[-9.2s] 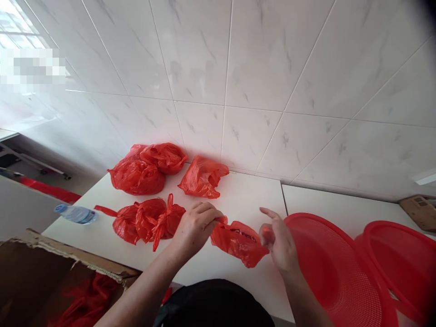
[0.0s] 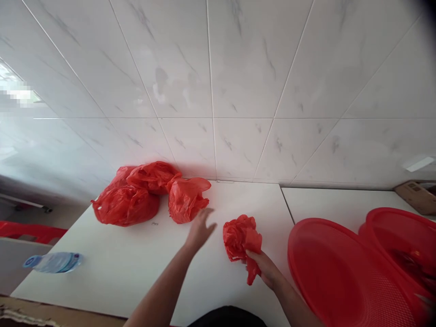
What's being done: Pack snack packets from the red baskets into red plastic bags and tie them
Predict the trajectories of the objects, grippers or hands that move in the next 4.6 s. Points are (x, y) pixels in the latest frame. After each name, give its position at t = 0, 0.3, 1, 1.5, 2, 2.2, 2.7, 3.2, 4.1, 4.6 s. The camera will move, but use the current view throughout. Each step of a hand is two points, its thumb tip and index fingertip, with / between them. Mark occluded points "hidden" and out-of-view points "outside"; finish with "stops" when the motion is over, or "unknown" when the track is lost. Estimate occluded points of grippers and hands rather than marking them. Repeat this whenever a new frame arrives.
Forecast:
bunch of empty red plastic bags: (240, 239) (232, 251) (204, 228) stops
red plastic bag: hidden hidden (267, 260) (260, 262) (246, 266) (247, 266) (236, 270) (243, 263) (247, 286) (241, 283)
left hand: (214, 226)/(212, 208) (222, 250)/(227, 241) (229, 255)/(235, 235) (226, 247)/(226, 252) (222, 243)/(218, 250) (233, 257)/(228, 259) (221, 244)/(217, 244) (219, 265)/(215, 261) (235, 265)/(232, 261) (233, 264)/(236, 266)
right hand: (246, 249)/(242, 248) (255, 254)/(254, 256) (266, 266)/(258, 272) (301, 266)/(292, 268) (301, 264)/(293, 260) (296, 262)/(283, 255) (250, 297)/(249, 283) (268, 271)/(264, 268) (252, 285)/(253, 258) (257, 281)/(252, 263)

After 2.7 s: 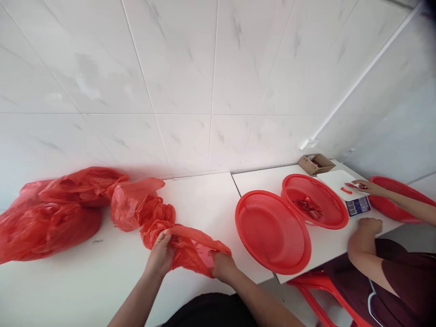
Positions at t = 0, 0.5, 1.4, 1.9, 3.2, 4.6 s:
red plastic bag: (193, 251) (201, 243) (206, 259) (198, 259) (193, 250) (201, 240)
left hand: (174, 232)/(171, 234) (176, 254)/(173, 252) (191, 247)/(189, 245) (185, 243)/(190, 246) (178, 227)/(181, 225) (191, 229)/(195, 218)
right hand: (209, 270)/(208, 259) (221, 242)/(219, 241) (208, 257)/(208, 236) (214, 255)/(210, 242) unknown

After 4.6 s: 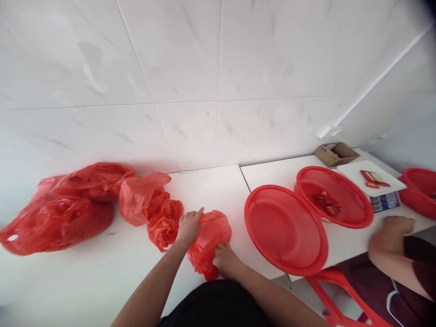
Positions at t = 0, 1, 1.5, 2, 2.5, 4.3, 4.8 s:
red plastic bag: (209, 240) (210, 240) (215, 232) (215, 232) (215, 232) (215, 232) (217, 239)
red plastic basket: (285, 229) (283, 226) (281, 216) (281, 215) (293, 185) (318, 180) (318, 180)
red plastic basket: (334, 196) (334, 196) (334, 196) (337, 191) (379, 193) (309, 236) (309, 236)
handful of red snack packets: (325, 203) (325, 203) (325, 203) (325, 203) (325, 203) (295, 230) (277, 226)
left hand: (198, 226)/(203, 215) (193, 233)/(189, 231) (221, 225)/(217, 220) (260, 231)/(255, 235) (288, 203)/(277, 195) (195, 242)/(186, 223) (199, 239)/(194, 220)
right hand: (213, 266)/(212, 263) (269, 253)/(257, 244) unknown

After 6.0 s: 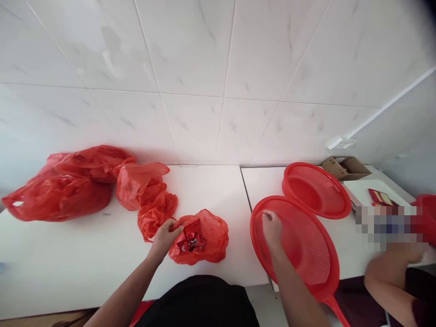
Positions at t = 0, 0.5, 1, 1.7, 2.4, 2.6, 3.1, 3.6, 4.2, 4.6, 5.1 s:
red plastic bag: (200, 238) (201, 239) (197, 241) (197, 237) (203, 245) (205, 257) (197, 258) (198, 254) (200, 243) stops
left hand: (183, 226)/(177, 231) (181, 229)/(175, 234) (180, 227)/(175, 232) (173, 221)/(170, 226) (173, 233)/(169, 236) (178, 241)/(179, 243) (186, 243)/(191, 238) (191, 232)/(192, 236) (191, 229)/(189, 233) (173, 256)/(173, 256) (195, 255)/(205, 238)

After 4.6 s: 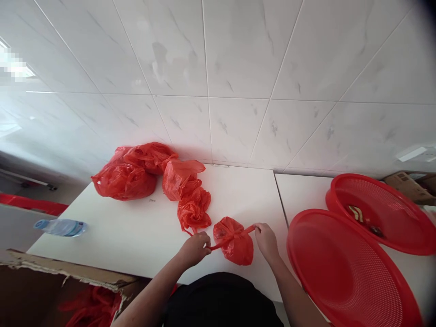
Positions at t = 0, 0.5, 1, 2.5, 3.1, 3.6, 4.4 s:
bunch of empty red plastic bags: (194, 209) (194, 209) (194, 209) (212, 219) (216, 188) stops
red plastic bag: (234, 242) (235, 244) (183, 266) (128, 234) stops
red plastic bag: hidden hidden hidden (243, 230) (251, 241) (236, 231) (237, 227)
left hand: (210, 248)/(210, 248) (228, 253)/(238, 238) (169, 257)/(176, 258) (201, 215)/(205, 215) (231, 240)/(236, 214) (225, 232)/(222, 232) (211, 238)/(207, 234)
right hand: (257, 227)/(252, 223) (255, 253)/(255, 247) (253, 256)/(253, 259) (254, 225)/(252, 225) (254, 225)/(250, 230) (239, 234)/(235, 222) (265, 224)/(264, 223)

